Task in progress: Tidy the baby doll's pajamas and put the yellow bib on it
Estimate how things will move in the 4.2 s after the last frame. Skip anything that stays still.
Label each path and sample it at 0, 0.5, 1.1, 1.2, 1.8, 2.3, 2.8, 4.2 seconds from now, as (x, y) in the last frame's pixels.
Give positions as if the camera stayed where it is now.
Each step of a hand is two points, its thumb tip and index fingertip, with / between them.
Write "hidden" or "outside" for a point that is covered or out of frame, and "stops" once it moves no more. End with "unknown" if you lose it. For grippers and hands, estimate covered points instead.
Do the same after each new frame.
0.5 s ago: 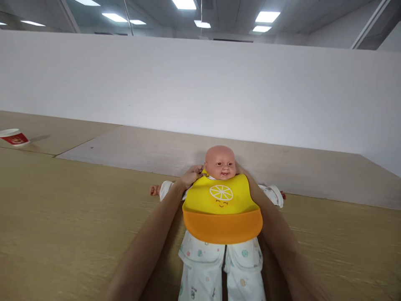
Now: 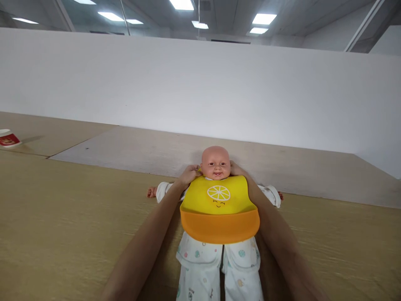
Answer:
left hand: (204, 176)/(205, 172) (204, 176)/(206, 174) (206, 174)/(207, 167) (205, 173)/(205, 165) (194, 178)/(199, 184) (156, 197)/(174, 208) (178, 217)/(181, 209) (178, 219)/(182, 200)

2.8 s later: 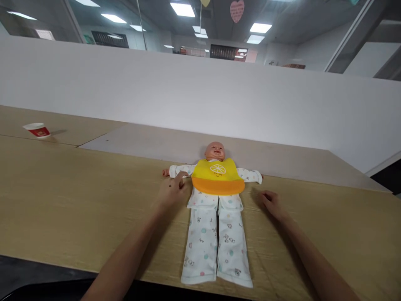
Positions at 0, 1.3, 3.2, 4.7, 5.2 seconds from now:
left hand: (187, 183)/(188, 180) (187, 184)/(189, 174) (163, 177)/(163, 174) stops
right hand: (258, 194)/(258, 199) (247, 198)/(243, 190) (271, 189)/(269, 189) (264, 183)/(262, 177) (264, 184)/(261, 177)

